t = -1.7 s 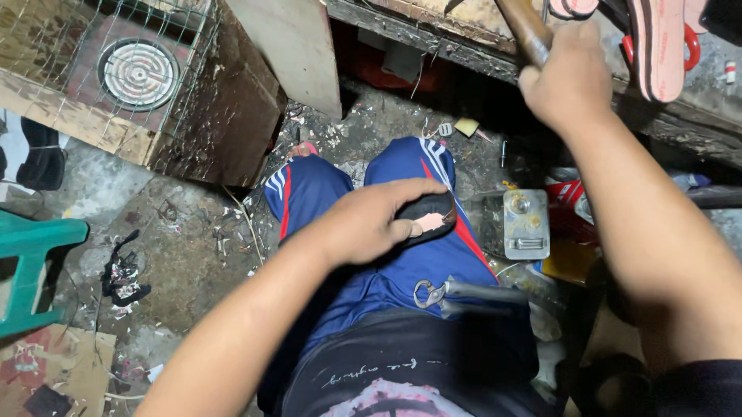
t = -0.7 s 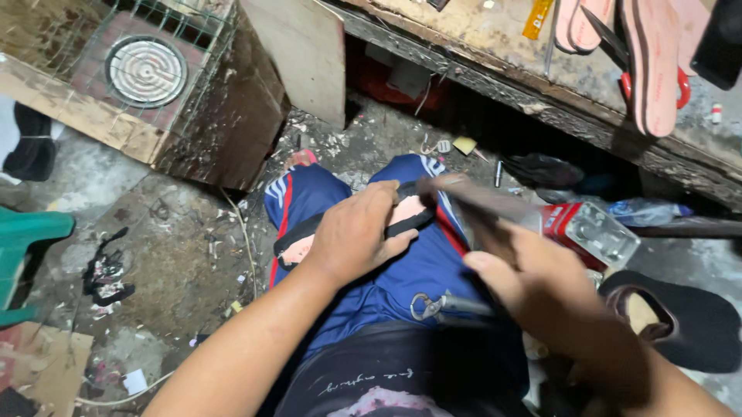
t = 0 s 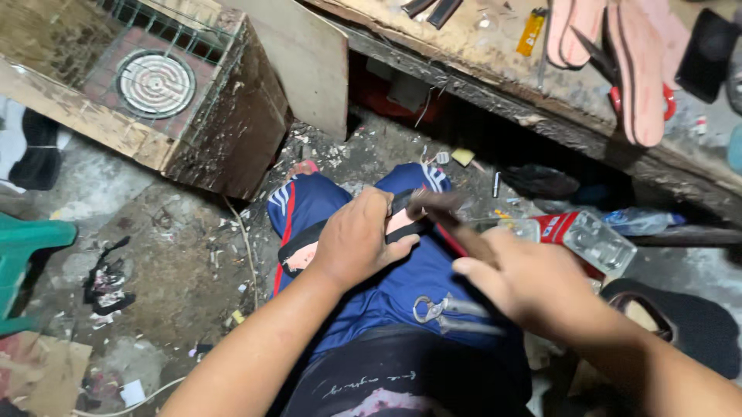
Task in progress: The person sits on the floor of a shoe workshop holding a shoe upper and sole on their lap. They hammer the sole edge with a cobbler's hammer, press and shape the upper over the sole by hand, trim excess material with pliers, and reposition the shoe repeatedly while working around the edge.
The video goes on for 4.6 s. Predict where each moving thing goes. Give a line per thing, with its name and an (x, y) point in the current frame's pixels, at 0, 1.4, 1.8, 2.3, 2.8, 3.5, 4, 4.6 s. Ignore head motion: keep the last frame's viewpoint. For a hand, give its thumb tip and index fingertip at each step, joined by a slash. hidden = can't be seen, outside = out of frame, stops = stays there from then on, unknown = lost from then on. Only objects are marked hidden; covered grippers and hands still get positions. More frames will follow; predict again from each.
black shoe on a wooden last: (352, 234) (380, 241) (364, 249) (307, 279) (317, 283) (365, 211) (370, 225) (372, 213)
cobbler's hammer with wooden handle: (475, 241) (547, 282) (501, 254) (407, 230) (373, 219) (518, 294) (463, 211) (462, 217)
left hand: (411, 242)/(388, 204) (392, 270)/(375, 208) (383, 277)/(364, 213) (227, 211)/(288, 206) (245, 208)/(301, 208) (275, 181)/(294, 176) (341, 229)/(324, 217) (351, 231)/(338, 209)
right hand: (464, 268)/(482, 245) (499, 287)/(502, 246) (485, 288)/(482, 241) (415, 251)/(403, 208) (379, 253)/(370, 201) (403, 296)/(405, 236) (463, 232)/(467, 191) (458, 234)/(463, 205)

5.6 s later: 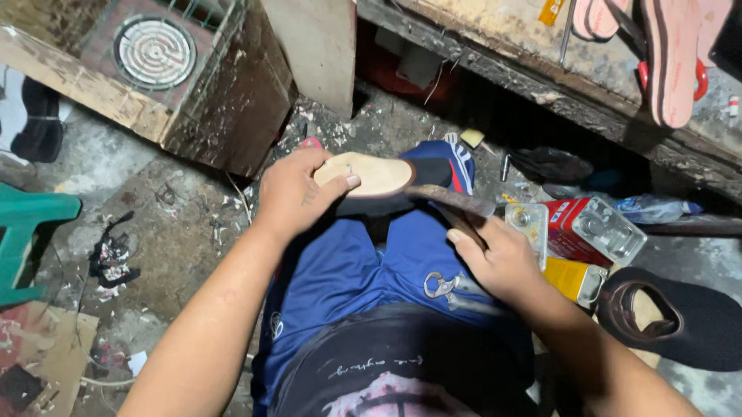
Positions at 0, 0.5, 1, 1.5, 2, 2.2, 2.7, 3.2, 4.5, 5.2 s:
black shoe on a wooden last: (373, 183) (379, 188) (388, 190) (386, 187) (391, 198) (390, 199) (390, 197) (378, 193) (392, 215) (384, 186)
cobbler's hammer with wooden handle: (461, 222) (498, 204) (526, 193) (506, 208) (514, 184) (490, 187) (496, 192) (470, 234) (538, 232) (493, 226)
left hand: (354, 182)/(337, 169) (359, 201)/(337, 186) (371, 206)/(349, 193) (374, 192)/(344, 186) (377, 228)/(374, 170) (374, 226)/(374, 175) (373, 225)/(371, 182) (376, 211)/(363, 164) (373, 258)/(376, 186) (371, 219)/(392, 155)
right hand: (458, 236)/(463, 215) (484, 218)/(491, 185) (502, 213)/(508, 193) (485, 229)/(491, 223) (500, 210)/(508, 185) (478, 212)/(487, 182) (486, 220)/(492, 194) (461, 248)/(458, 215) (521, 227)/(507, 209) (469, 251)/(479, 204)

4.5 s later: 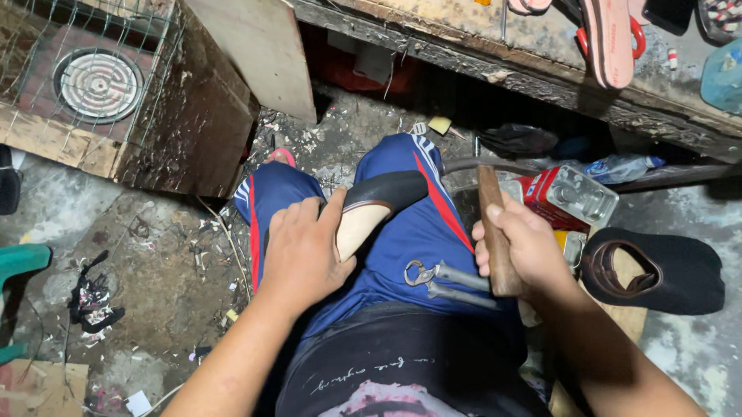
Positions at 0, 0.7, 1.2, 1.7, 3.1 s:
black shoe on a wooden last: (362, 214) (350, 187) (351, 182) (354, 196) (238, 227)
cobbler's hammer with wooden handle: (493, 211) (431, 214) (461, 166) (479, 84) (427, 22)
metal pincers with grey handles: (450, 281) (450, 281) (450, 281) (450, 281) (315, 282)
left hand: (349, 260)/(340, 189) (342, 222)/(352, 155) (340, 218)/(351, 154) (346, 224)/(355, 178) (191, 227)/(239, 172)
right hand: (490, 207)/(476, 191) (441, 238)/(443, 191) (469, 199)/(478, 158) (478, 126)/(481, 63) (332, 305)/(296, 289)

